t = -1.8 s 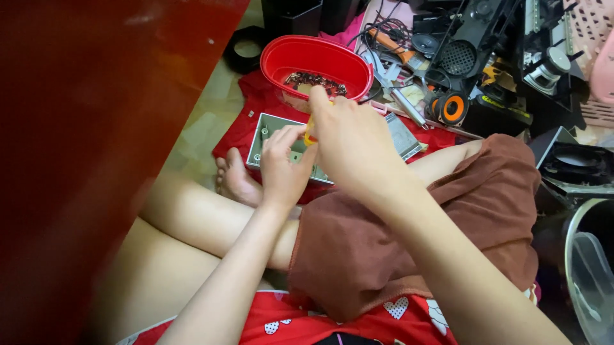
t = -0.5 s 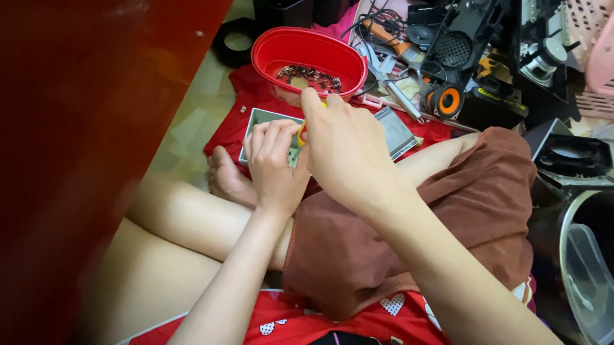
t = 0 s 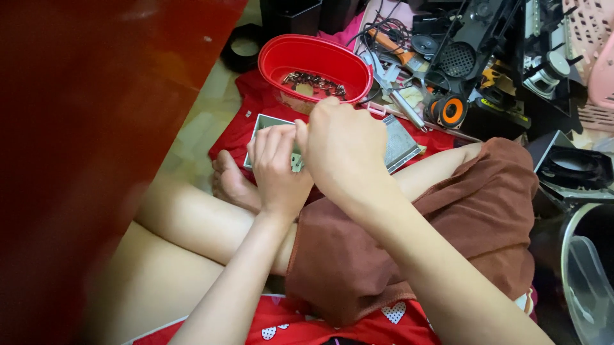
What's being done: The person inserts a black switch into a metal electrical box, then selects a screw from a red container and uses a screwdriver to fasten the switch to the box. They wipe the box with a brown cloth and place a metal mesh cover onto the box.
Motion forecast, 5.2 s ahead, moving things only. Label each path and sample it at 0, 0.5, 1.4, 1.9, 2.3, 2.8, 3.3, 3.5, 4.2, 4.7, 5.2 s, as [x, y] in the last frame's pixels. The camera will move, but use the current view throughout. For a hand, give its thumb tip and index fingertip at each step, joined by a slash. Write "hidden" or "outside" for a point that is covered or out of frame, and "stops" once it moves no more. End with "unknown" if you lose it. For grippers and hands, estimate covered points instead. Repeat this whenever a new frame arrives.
gray rectangular box: [273, 132] [274, 134] [273, 137] [273, 135] [271, 138] [276, 138] [274, 141] [276, 143] [283, 145] [283, 147] [279, 137]
yellow and red screwdriver: [308, 128] [308, 120] [300, 140] [320, 117] [313, 141] [324, 136] [321, 143] [323, 137] [323, 151] [323, 160] [324, 138]
left hand: [311, 135]/[308, 134] [312, 143]/[306, 140] [291, 139]/[308, 145] [315, 143]/[313, 139] [313, 145]/[318, 138] [320, 148]/[321, 140] [321, 155]/[325, 136] [318, 154]/[323, 136] [329, 156]/[332, 130] [332, 152]/[327, 163] [333, 138]/[327, 143]
right hand: [297, 120]/[333, 122] [305, 132]/[323, 117] [294, 149]/[318, 138] [300, 140]/[302, 114] [316, 145]/[330, 127] [313, 138]/[342, 137] [310, 150]/[335, 144] [308, 137]/[337, 139] [310, 120]/[341, 127] [325, 140]/[356, 148] [309, 144]/[340, 138]

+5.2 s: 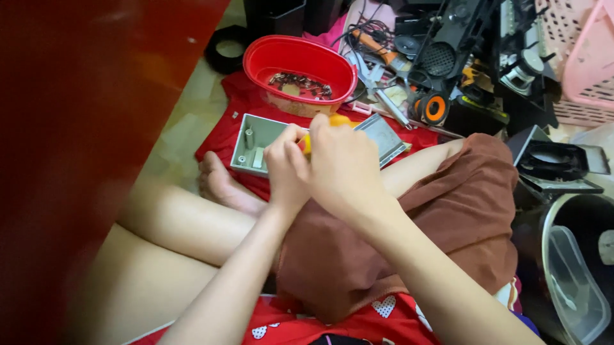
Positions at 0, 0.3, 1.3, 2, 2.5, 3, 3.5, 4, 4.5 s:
gray rectangular box: [264, 144] [262, 151] [259, 151] [265, 152] [284, 156] [287, 151] [281, 140] [314, 150] [337, 167]
yellow and red screwdriver: [307, 143] [305, 145] hidden [310, 152] [427, 121] [422, 135] [400, 139] [398, 133] [398, 133]
left hand: [317, 143]/[311, 148] [313, 134]/[307, 148] [286, 133]/[311, 152] [333, 153]/[314, 167] [303, 168]/[282, 138] [309, 198]/[299, 161] [296, 157]/[283, 156] [276, 135]/[289, 147] [298, 151]/[313, 164]
right hand: [293, 149]/[323, 143] [299, 147]/[317, 136] [277, 137]/[301, 133] [302, 149]/[327, 151] [444, 108]/[444, 113] [428, 136]/[437, 129] [398, 157]/[405, 137] [361, 150]/[332, 146] [370, 168]/[355, 167]

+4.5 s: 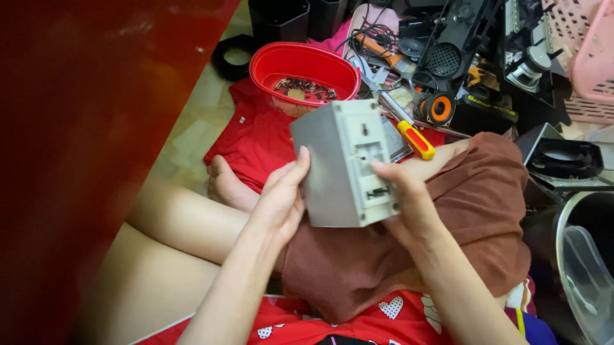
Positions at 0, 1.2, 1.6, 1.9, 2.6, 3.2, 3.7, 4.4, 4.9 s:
gray rectangular box: [345, 163] [450, 159] [453, 159] [455, 158] [450, 169] [451, 169] [442, 166] stops
metal mesh cover with speaker: [395, 142] [395, 142] [395, 142] [395, 142] [395, 142] [393, 142] [375, 150] stops
small black switch: hidden [293, 178] [285, 163] [283, 152] hidden hidden hidden hidden hidden
left hand: [306, 147]/[321, 160] [295, 166]/[270, 166] [276, 166]/[271, 168] [274, 158]/[277, 163] [380, 126]/[367, 123] [371, 157]/[354, 141] [310, 162]/[299, 149] [267, 198]/[270, 157] [318, 203]/[308, 195]
right hand: [379, 163]/[364, 163] [446, 169]/[392, 150] [467, 170]/[420, 145] [450, 165]/[409, 149] [477, 182]/[454, 162] [462, 178]/[440, 163] [456, 175]/[434, 162] [452, 177]/[431, 167] [449, 177]/[431, 168]

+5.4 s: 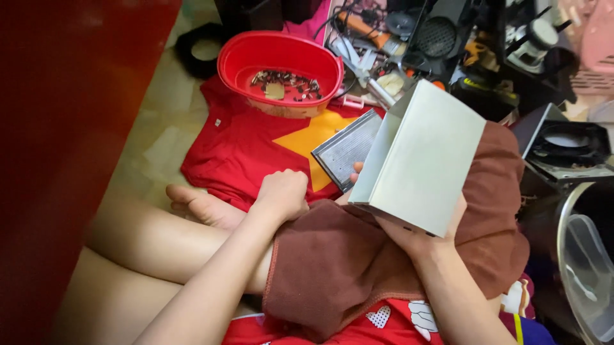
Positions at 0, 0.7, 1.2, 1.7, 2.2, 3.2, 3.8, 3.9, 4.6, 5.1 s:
gray rectangular box: [420, 158] [413, 166] [288, 166] [269, 172] [277, 170] [266, 154] stops
brown cloth: [384, 259] [384, 259] [384, 259] [384, 259] [388, 260] [393, 207] stops
left hand: [301, 204]/[296, 194] [278, 81]/[278, 91] [228, 143]/[257, 152] [213, 161]/[210, 179] [220, 157]/[198, 165] [244, 137]/[260, 151] stops
right hand: [445, 168]/[425, 158] [452, 170]/[433, 158] [309, 168]/[310, 156] [286, 256]/[305, 200] [340, 243]/[332, 233] [291, 187]/[297, 151] [300, 186]/[300, 160] stops

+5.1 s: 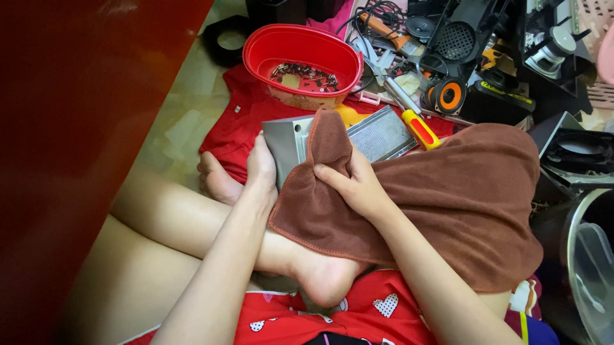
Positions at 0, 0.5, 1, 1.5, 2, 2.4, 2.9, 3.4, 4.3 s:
right hand: [315, 171]/[318, 146] [316, 171]/[319, 143] [315, 171]/[319, 145] [316, 172]/[321, 143] [315, 176]/[322, 142] [324, 176]/[325, 146] [319, 177]/[324, 143] [315, 172]/[321, 144] [305, 169]/[341, 91]

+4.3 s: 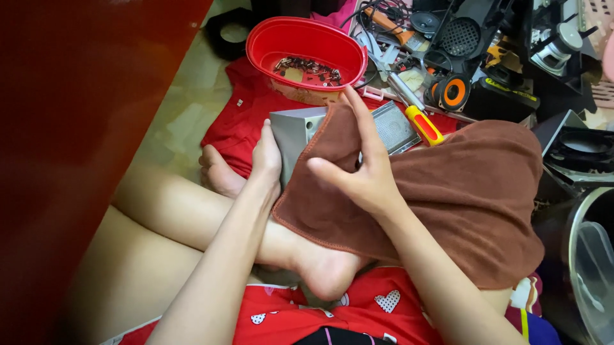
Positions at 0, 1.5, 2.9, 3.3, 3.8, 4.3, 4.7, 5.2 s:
gray rectangular box: [295, 139] [304, 145] [280, 140] [291, 138] [289, 144] [285, 148] [284, 150] [272, 127]
metal mesh cover with speaker: [393, 129] [393, 129] [393, 129] [393, 129] [393, 129] [393, 129] [357, 145] [388, 123]
brown cloth: [414, 196] [419, 199] [419, 196] [419, 196] [429, 201] [443, 224] stops
left hand: [269, 118]/[283, 135] [269, 120]/[281, 137] [267, 118]/[276, 136] [269, 118]/[279, 136] [259, 118]/[273, 129] [242, 113]/[262, 122] [226, 117]/[253, 120] [194, 116]/[231, 115]
right hand: [308, 164]/[345, 85] [352, 133]/[357, 81] [314, 107]/[307, 90] [348, 119]/[333, 124] [347, 171]/[350, 191] [359, 157]/[371, 130] [335, 161]/[373, 95] [349, 134]/[399, 77]

